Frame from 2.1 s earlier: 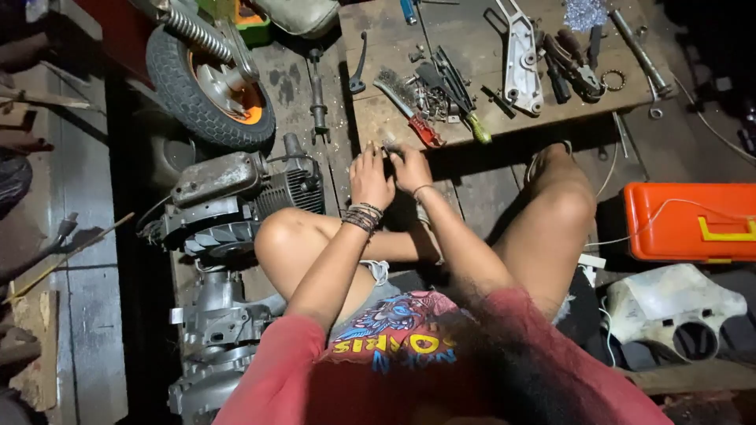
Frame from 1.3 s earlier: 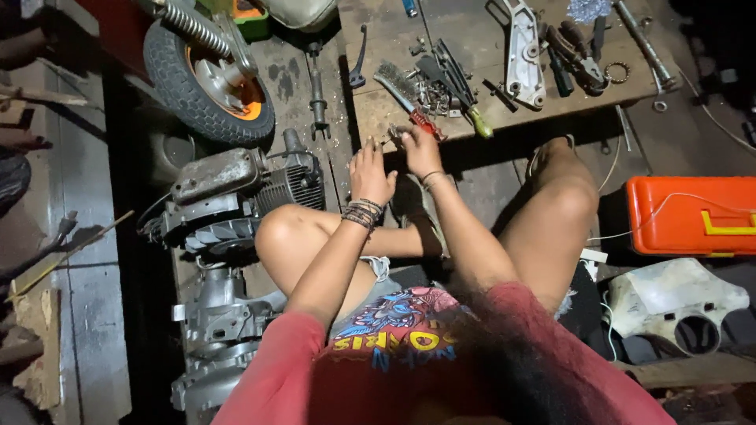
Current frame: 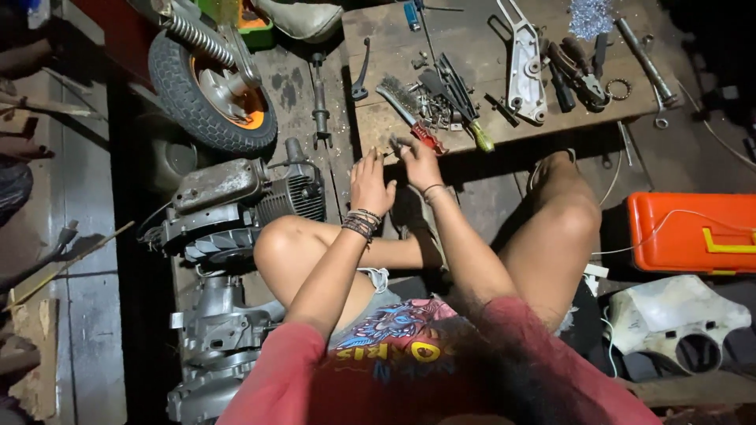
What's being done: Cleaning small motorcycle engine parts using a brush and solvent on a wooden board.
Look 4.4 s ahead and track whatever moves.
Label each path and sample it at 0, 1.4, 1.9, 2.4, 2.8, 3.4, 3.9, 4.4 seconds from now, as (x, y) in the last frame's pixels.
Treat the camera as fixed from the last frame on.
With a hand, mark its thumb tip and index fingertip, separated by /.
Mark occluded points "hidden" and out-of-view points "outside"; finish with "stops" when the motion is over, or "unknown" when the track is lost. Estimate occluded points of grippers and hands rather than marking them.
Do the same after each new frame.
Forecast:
right hand: (403, 151)/(398, 140) (397, 162)/(396, 153) (398, 152)/(393, 146) (402, 156)/(400, 149) (394, 164)/(392, 155) (402, 153)/(401, 150) stops

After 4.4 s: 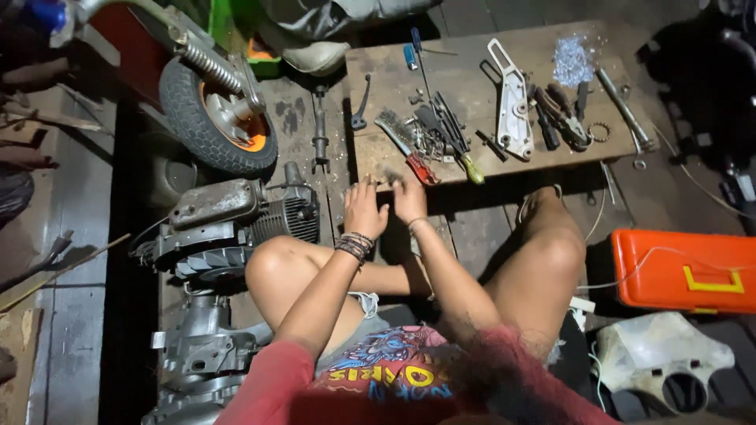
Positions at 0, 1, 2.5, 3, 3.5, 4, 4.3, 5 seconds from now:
right hand: (392, 183)/(393, 178) (384, 189)/(384, 180) (393, 180)/(391, 172) (390, 182)/(385, 178) (386, 188)/(382, 181) (397, 180)/(391, 171) (391, 178)/(393, 162) (392, 185)/(388, 176)

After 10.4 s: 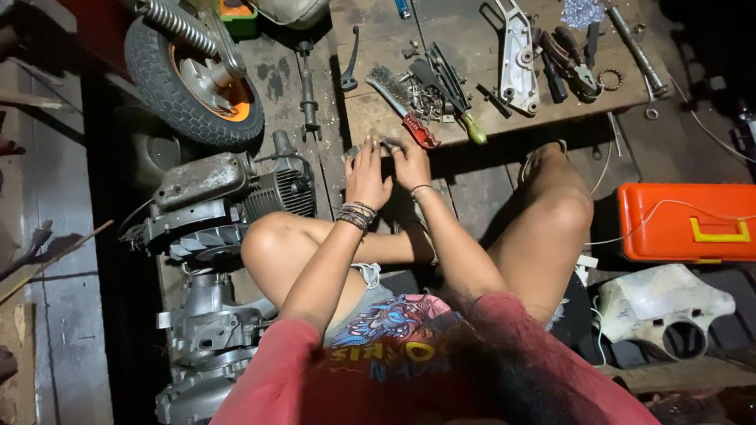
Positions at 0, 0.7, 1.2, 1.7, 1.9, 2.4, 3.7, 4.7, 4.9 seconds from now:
small folded piece of grey sandpaper: (391, 143) (388, 140) (398, 121) (425, 98) hidden hidden (441, 107) stops
dark flat metal file: (435, 83) (435, 83) (435, 83) (435, 83) (432, 82) (432, 77) (379, 141) (377, 134) (376, 134)
small thin metal engine part: (373, 143) (370, 143) (369, 141) (371, 130) (373, 133) (369, 132) (360, 133) stops
left hand: (389, 179)/(376, 145) (384, 181)/(376, 148) (385, 176)/(370, 140) (384, 165)/(377, 124) (377, 170)/(378, 126) (378, 164)/(370, 126) (381, 168)/(364, 131) stops
right hand: (393, 149)/(387, 141) (393, 146)/(390, 142) (406, 130)/(405, 114) (433, 111)/(433, 107) (442, 97)/(446, 97) (447, 89)/(456, 88) (401, 169)/(396, 151) (399, 161)/(394, 146) (401, 156)/(393, 138)

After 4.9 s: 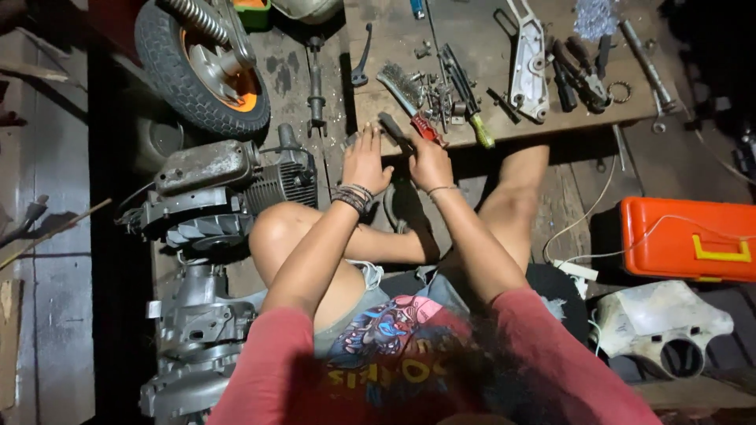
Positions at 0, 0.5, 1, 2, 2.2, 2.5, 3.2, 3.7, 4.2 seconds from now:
right hand: (414, 157)/(407, 138) (417, 168)/(413, 151) (425, 163)/(415, 146) (402, 152)/(394, 128) (414, 162)/(404, 140) (403, 157)/(393, 131) (406, 166)/(394, 139) stops

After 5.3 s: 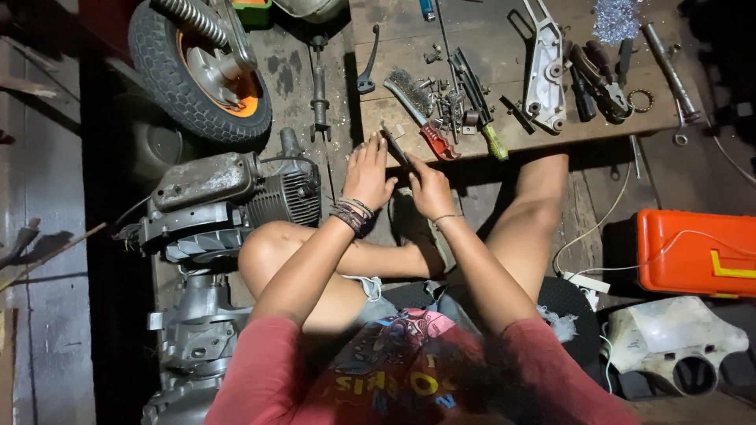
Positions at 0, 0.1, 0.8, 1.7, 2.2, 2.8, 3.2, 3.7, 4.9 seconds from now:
dark flat metal file: (396, 149) (394, 143) (392, 132) (396, 139) (394, 139) (394, 138) (393, 137) (399, 143) (400, 134)
right hand: (413, 176)/(406, 155) (408, 171)/(402, 151) (409, 161)/(403, 141) (413, 170)/(407, 148) (413, 178)/(406, 148) (412, 175)/(405, 148) (407, 166)/(400, 147) (418, 171)/(408, 150) (421, 165)/(413, 142)

